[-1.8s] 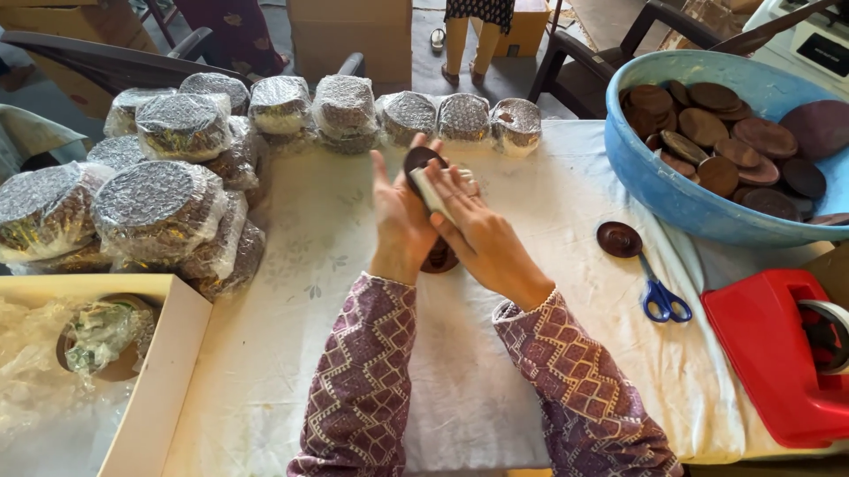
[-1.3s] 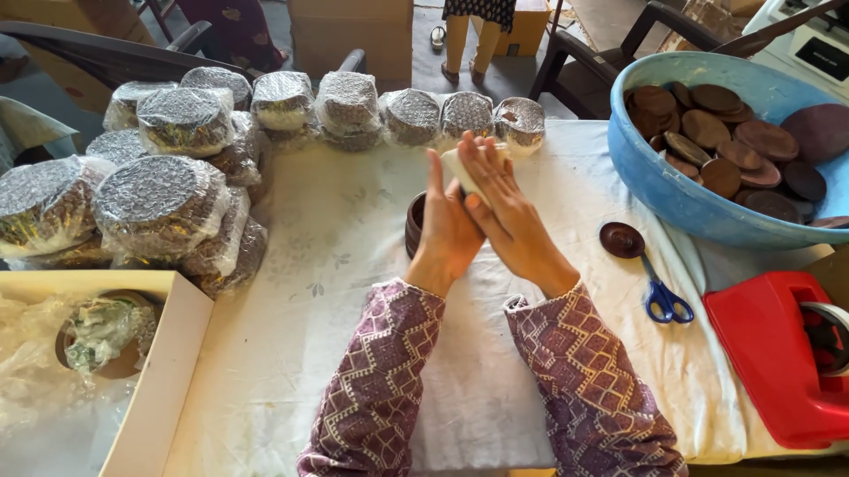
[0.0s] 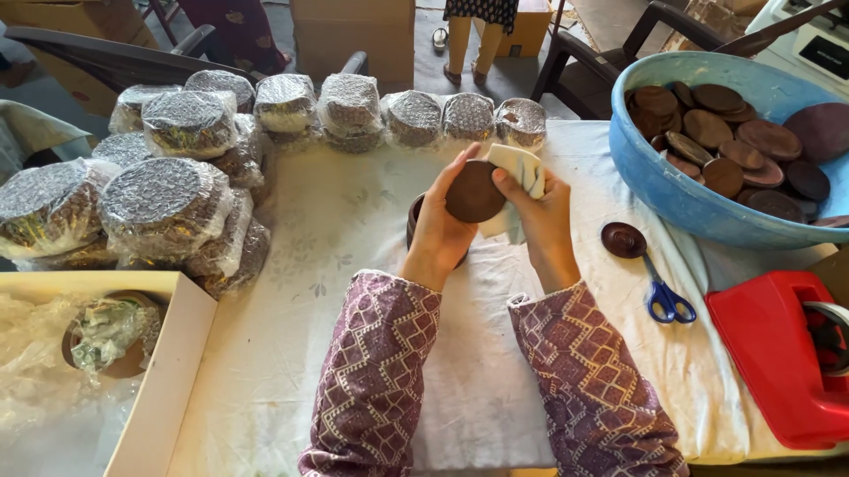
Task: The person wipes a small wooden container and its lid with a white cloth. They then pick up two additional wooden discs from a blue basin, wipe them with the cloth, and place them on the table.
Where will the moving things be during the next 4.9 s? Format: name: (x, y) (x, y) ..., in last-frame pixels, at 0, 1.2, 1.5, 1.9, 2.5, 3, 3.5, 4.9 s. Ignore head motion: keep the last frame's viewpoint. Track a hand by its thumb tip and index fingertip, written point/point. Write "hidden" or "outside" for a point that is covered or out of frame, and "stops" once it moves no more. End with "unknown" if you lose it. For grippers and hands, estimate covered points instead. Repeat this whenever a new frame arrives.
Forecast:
white cloth: (516, 179) (466, 175) (441, 199) (448, 183) (481, 160) (521, 171) (440, 200) (459, 184)
dark wooden disc: (475, 191) (460, 189) (446, 172) (455, 171) (469, 170) (487, 177) (434, 200) (446, 192)
left hand: (454, 159)/(468, 147) (407, 155)/(468, 133) (387, 153)/(453, 129) (419, 160)/(474, 140) (438, 157)/(474, 140) (450, 149)/(467, 128) (387, 156)/(428, 136) (405, 154)/(455, 130)
right hand: (499, 175)/(503, 164) (464, 194)/(459, 147) (443, 226)/(422, 181) (452, 209)/(441, 160) (483, 177)/(482, 133) (512, 161)/(513, 143) (444, 216)/(427, 175) (449, 205)/(447, 153)

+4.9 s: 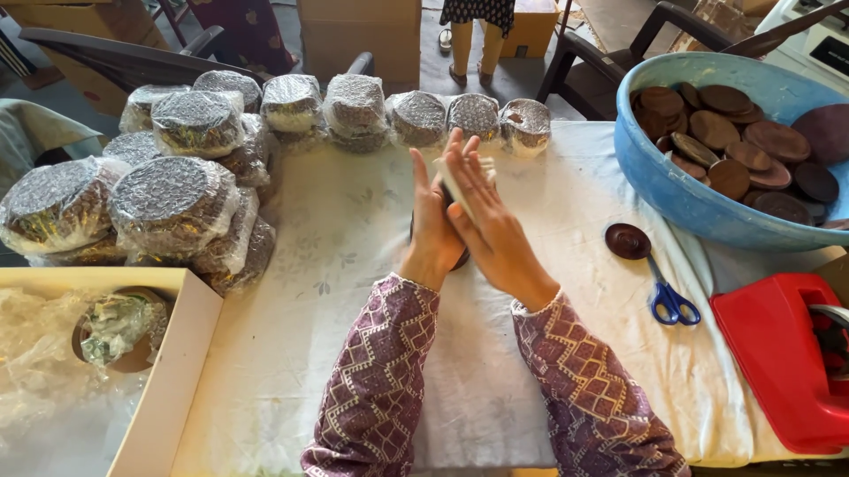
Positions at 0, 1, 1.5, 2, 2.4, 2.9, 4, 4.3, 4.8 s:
white cloth: (463, 186) (487, 233) (511, 190) (597, 171) (610, 224) (619, 217) (497, 196) (486, 195) (492, 200)
dark wooden disc: (450, 193) (474, 181) (454, 188) (448, 225) (448, 225) (448, 225) hidden hidden hidden
dark wooden disc: (627, 241) (627, 241) (627, 241) (627, 241) hidden hidden (483, 200) (456, 186) (458, 191)
left hand: (410, 156)/(460, 133) (475, 177)/(449, 123) (451, 190)/(451, 170) (454, 167)/(447, 162) (448, 152)/(448, 148) (445, 149)/(447, 145) (463, 165)/(501, 149) (429, 163)/(458, 145) (434, 163)/(469, 147)
right hand: (453, 206)/(451, 155) (487, 182)/(466, 183) (504, 178)/(516, 166) (592, 152)/(603, 144) (608, 234)/(611, 221) (618, 245)/(623, 216) (488, 200)/(493, 178) (490, 212)/(480, 189) (498, 219)/(479, 195)

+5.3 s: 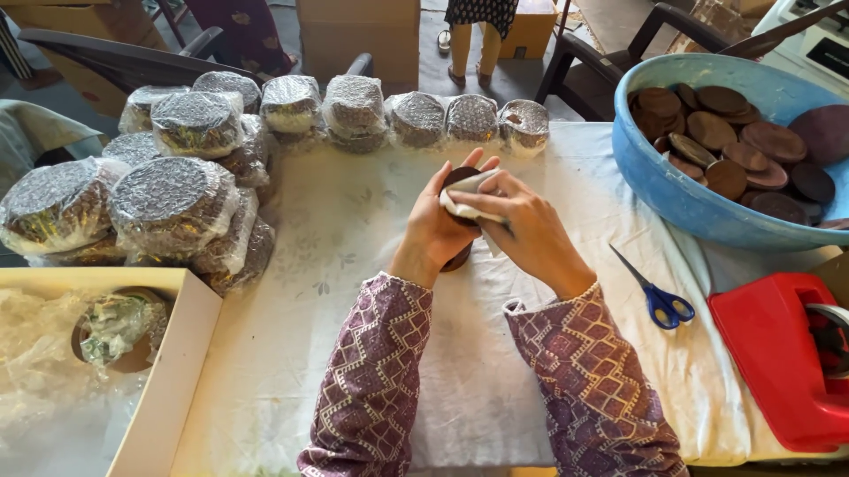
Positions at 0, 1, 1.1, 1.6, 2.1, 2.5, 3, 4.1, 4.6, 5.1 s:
white cloth: (467, 201) (458, 171) (454, 167) (473, 159) (444, 192) (488, 147) (528, 159) (484, 160) (439, 193) (422, 202)
dark wooden disc: (462, 192) (448, 182) (456, 192) (467, 184) (479, 181) (488, 179) (498, 177) hidden hidden hidden
left hand: (445, 167)/(482, 150) (423, 155)/(455, 130) (443, 163)/(474, 139) (421, 152)/(473, 121) (388, 151)/(437, 114) (513, 198)/(469, 135) (476, 158)/(503, 155) (475, 176)/(454, 133) (417, 157)/(461, 137) (403, 159)/(464, 140)
right hand: (472, 221)/(448, 193) (464, 201)/(456, 155) (462, 201)/(451, 155) (478, 195)/(473, 138) (464, 206)/(449, 153) (510, 172)/(486, 160) (520, 165)/(526, 134) (490, 183)/(483, 158) (442, 216)/(436, 167) (431, 228)/(413, 182)

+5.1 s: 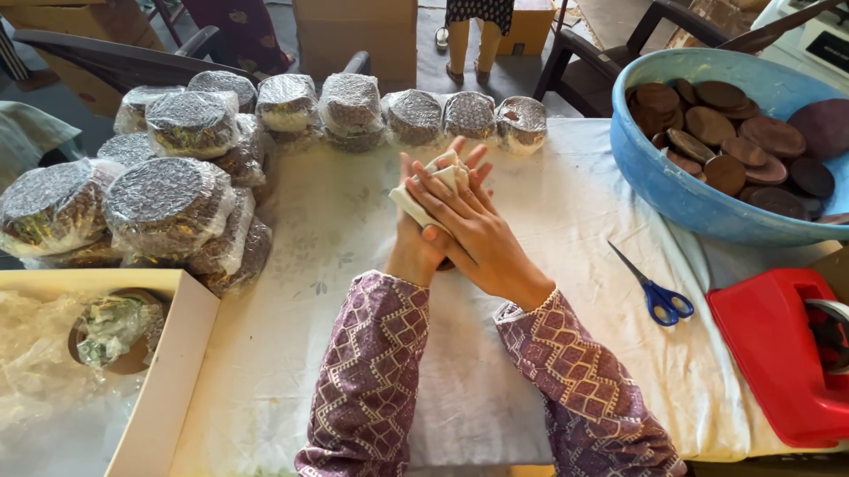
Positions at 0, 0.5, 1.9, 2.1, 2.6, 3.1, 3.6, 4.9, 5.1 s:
white cloth: (422, 199) (445, 180) (514, 171) (459, 179) (464, 180) (461, 180) (477, 172) (461, 192) (464, 181)
dark wooden disc: hidden hidden (485, 190) (478, 191) (457, 193) (452, 162) (461, 170) (438, 161) (450, 165)
left hand: (402, 156)/(464, 137) (447, 163)/(480, 143) (463, 159)/(479, 141) (434, 154)/(473, 133) (411, 144)/(467, 123) (391, 144)/(452, 117) (398, 141)/(476, 122) (367, 146)/(435, 111) (414, 138)/(458, 114)
right hand: (430, 225)/(413, 179) (452, 207)/(437, 163) (504, 178)/(509, 154) (457, 200)/(450, 160) (462, 200)/(456, 154) (457, 204)/(451, 161) (467, 191)/(475, 142) (458, 209)/(447, 183) (458, 201)/(453, 160)

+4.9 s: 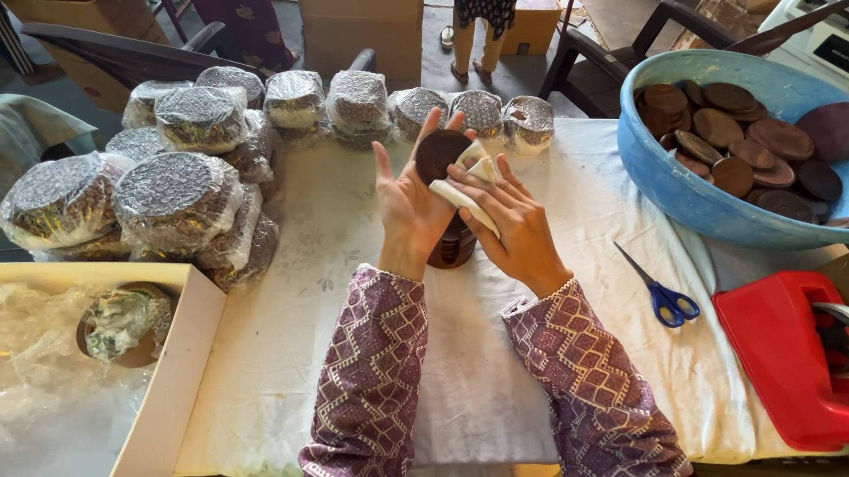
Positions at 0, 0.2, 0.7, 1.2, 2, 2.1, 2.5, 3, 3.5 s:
white cloth: (464, 189) (468, 178) (462, 191) (502, 158) (448, 187) (433, 193) (482, 160) (518, 166) (545, 170)
dark wooden disc: (442, 158) (453, 162) (443, 159) (489, 157) (432, 167) (421, 169) (477, 182) (489, 188) (505, 187)
left hand: (370, 142)/(439, 108) (418, 135)/(462, 111) (375, 144)/(436, 112) (461, 155)/(479, 107) (379, 147)/(425, 121) (360, 152)/(405, 125) (420, 158)/(446, 111) (479, 160)/(480, 120) (516, 222)/(508, 132)
right hand: (462, 207)/(451, 180) (461, 198)/(457, 157) (459, 207)/(447, 185) (496, 175)/(498, 138) (453, 207)/(440, 171) (445, 220)/(427, 184) (491, 188)/(479, 147) (503, 168)/(502, 143) (532, 162)/(537, 143)

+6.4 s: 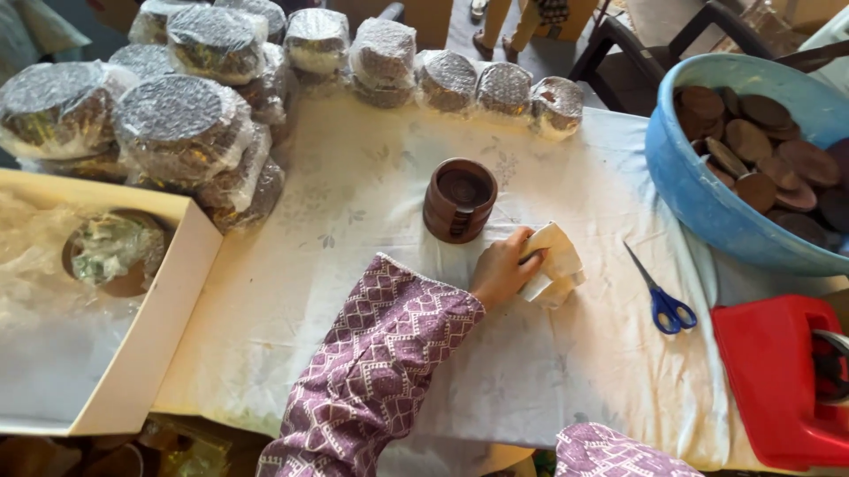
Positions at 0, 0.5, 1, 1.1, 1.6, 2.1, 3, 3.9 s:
brown wooden disc: hidden hidden hidden hidden hidden (757, 181) (764, 168) (645, 131)
left hand: (545, 253)/(538, 239) (549, 254)/(542, 240) (555, 256)/(548, 241) (552, 254)/(544, 238) (554, 245)/(545, 235) stops

